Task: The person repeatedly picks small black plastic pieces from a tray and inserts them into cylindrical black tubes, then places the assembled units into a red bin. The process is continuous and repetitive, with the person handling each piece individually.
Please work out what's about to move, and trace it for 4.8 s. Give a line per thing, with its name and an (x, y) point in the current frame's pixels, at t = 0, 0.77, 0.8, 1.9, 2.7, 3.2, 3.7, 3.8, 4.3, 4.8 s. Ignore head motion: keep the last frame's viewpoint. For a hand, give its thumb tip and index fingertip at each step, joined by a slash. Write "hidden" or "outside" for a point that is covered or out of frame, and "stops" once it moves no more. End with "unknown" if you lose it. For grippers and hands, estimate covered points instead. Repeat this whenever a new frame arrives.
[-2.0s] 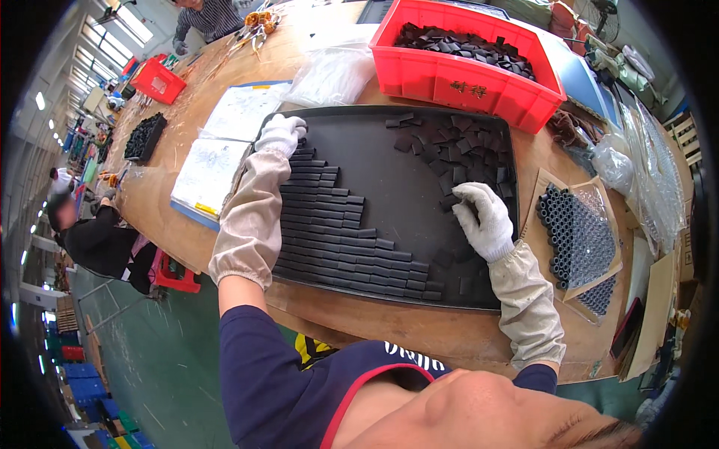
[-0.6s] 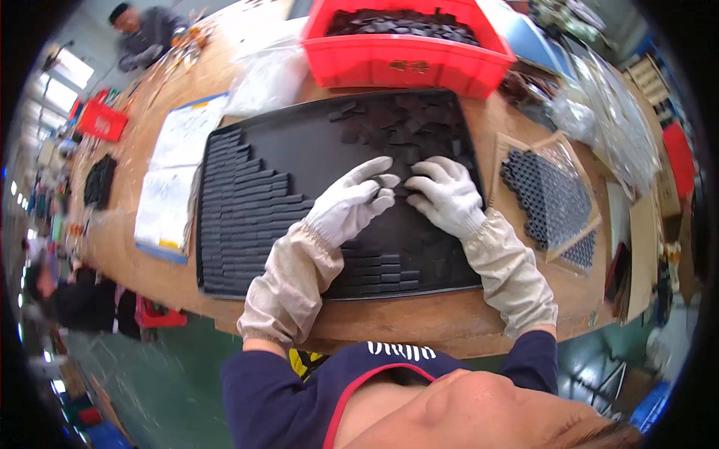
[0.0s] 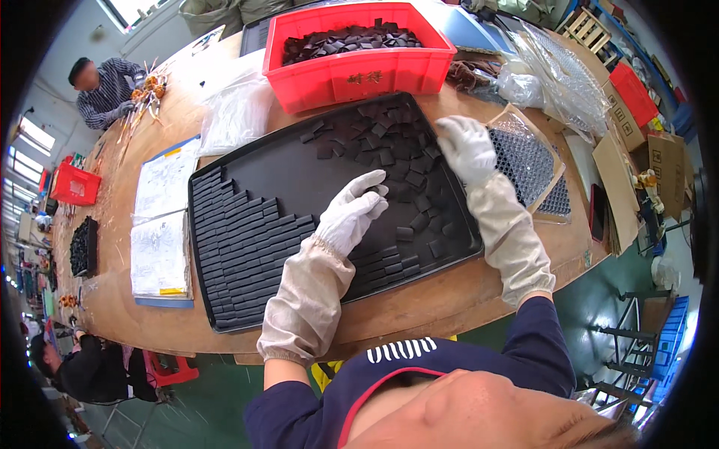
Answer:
flat black sleeve: (372, 191) (367, 201) (366, 201) (365, 198) (365, 200) (366, 201) (362, 199) (359, 198) (368, 204) (367, 204)
handful of small black tubes: (494, 139) (475, 129) (474, 128) (393, 149) (401, 163) stops
handful of small black tubes: hidden hidden hidden (481, 158) (471, 137) (473, 153) (401, 155) (401, 154) (406, 160) (406, 160)
left hand: (373, 193)/(379, 175) (369, 186)/(375, 171) (369, 186)/(375, 172) (369, 183)/(376, 172) (367, 185)/(374, 173) (368, 183)/(375, 171) (367, 183)/(374, 171) (362, 182)/(369, 170) (371, 187)/(378, 176) (370, 186)/(377, 175)
right hand: (443, 141)/(442, 122) (456, 144)/(464, 131) (456, 144)/(464, 131) (385, 160)/(392, 147) (461, 137)/(463, 130) (459, 159)/(468, 155) (395, 163)/(401, 148) (397, 164)/(403, 148) (483, 195)/(484, 168) (476, 168)/(481, 148)

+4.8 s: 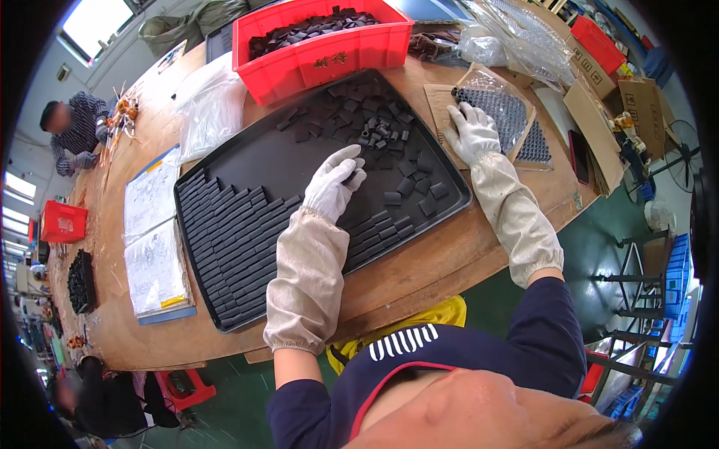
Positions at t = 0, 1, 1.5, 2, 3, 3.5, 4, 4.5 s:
flat black sleeve: (349, 177) (351, 174) (353, 172) (353, 173) (335, 164) (345, 166) (342, 162) (346, 160)
small black tube: hidden (444, 113) (446, 113) (448, 108) (345, 159) (351, 164) (346, 157) hidden
left hand: (350, 159)/(355, 148) (353, 156)/(357, 144) (354, 154)/(359, 142) (355, 154)/(359, 143) (330, 166)/(331, 146) (344, 170)/(346, 164) (341, 169)/(342, 164) (351, 167)/(348, 163)
right hand: (450, 129)/(451, 109) (445, 125)/(451, 117) (443, 123)/(450, 114) (445, 108)/(447, 103) (350, 163)/(343, 154) (359, 166)/(350, 159) (358, 156)/(347, 151) (362, 158)/(351, 154)

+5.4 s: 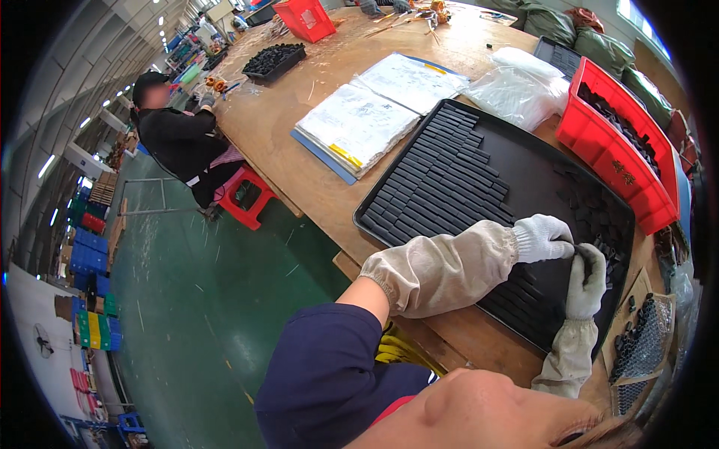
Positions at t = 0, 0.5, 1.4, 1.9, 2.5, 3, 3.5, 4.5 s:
flat black sleeve: (573, 246) (576, 250) (557, 212) (513, 201) (514, 209) hidden hidden hidden
flat black sleeve: hidden hidden hidden hidden hidden hidden (542, 220) (546, 250)
small black tube: hidden hidden hidden hidden (599, 247) (592, 256) (590, 256) (553, 256)
left hand: (569, 255)/(566, 244) (569, 256)/(567, 251) (560, 223)/(561, 210) (511, 203)/(514, 192) (518, 209)/(532, 216) (540, 231)/(552, 213) (543, 228)/(557, 214) (543, 253)/(567, 226)
right hand: (581, 259)/(584, 248) (582, 259)/(588, 245) (575, 256)/(582, 244) (567, 259)/(571, 252) (607, 255)/(610, 249) (586, 265)/(595, 258) (580, 268)/(593, 260) (552, 266)/(559, 253)

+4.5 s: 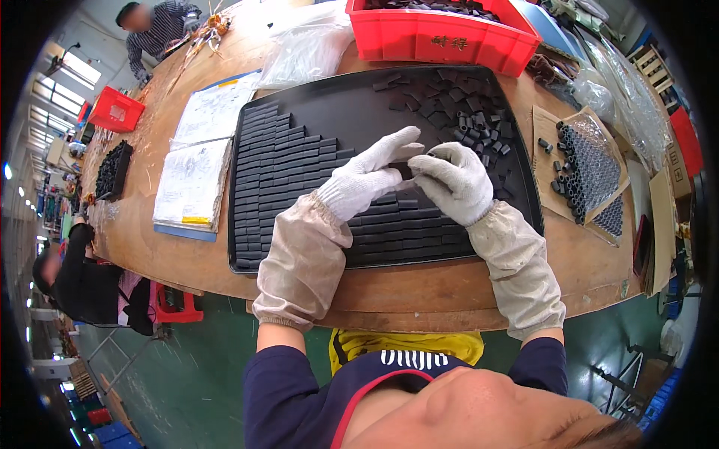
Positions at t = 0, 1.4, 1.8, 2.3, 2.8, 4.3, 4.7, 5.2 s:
flat black sleeve: (404, 171) (416, 167) (407, 161) (412, 165) (387, 182) hidden hidden hidden
small black tube: (415, 171) (419, 167) (414, 161) (417, 165) (395, 182) hidden hidden hidden
left hand: (402, 177)/(412, 133) (416, 178)/(418, 166) (407, 171)/(407, 155) (412, 176)/(413, 166) (390, 190)/(385, 177) (409, 184)/(423, 156) (417, 195)/(426, 165) (408, 176)/(410, 157)
right hand: (424, 179)/(418, 165) (430, 174)/(426, 162) (431, 170)/(428, 150) (429, 175)/(428, 162) (436, 160)/(440, 142) (423, 182)/(430, 145) (421, 181)/(430, 142) (469, 152)/(471, 139)

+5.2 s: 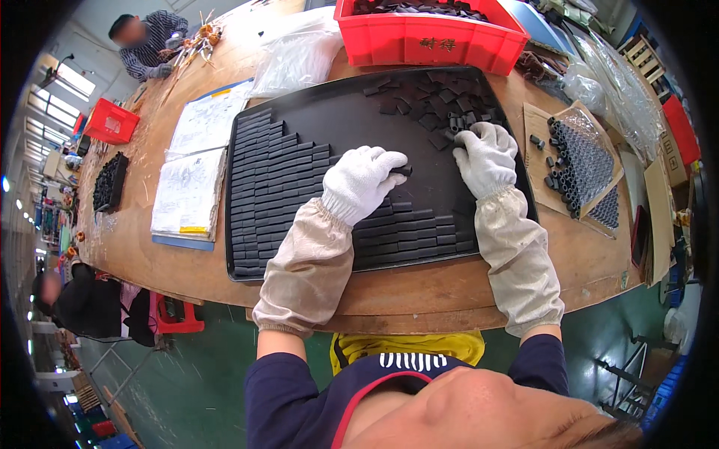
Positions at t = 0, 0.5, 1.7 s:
flat black sleeve: (401, 171) (399, 167) (379, 183)
small black tube: (458, 140) (429, 158) hidden
left hand: (400, 179)/(402, 160) (396, 177)/(398, 158) (373, 182)/(383, 176)
right hand: (460, 153)/(462, 139) (429, 169)/(427, 153) (465, 133)/(464, 119)

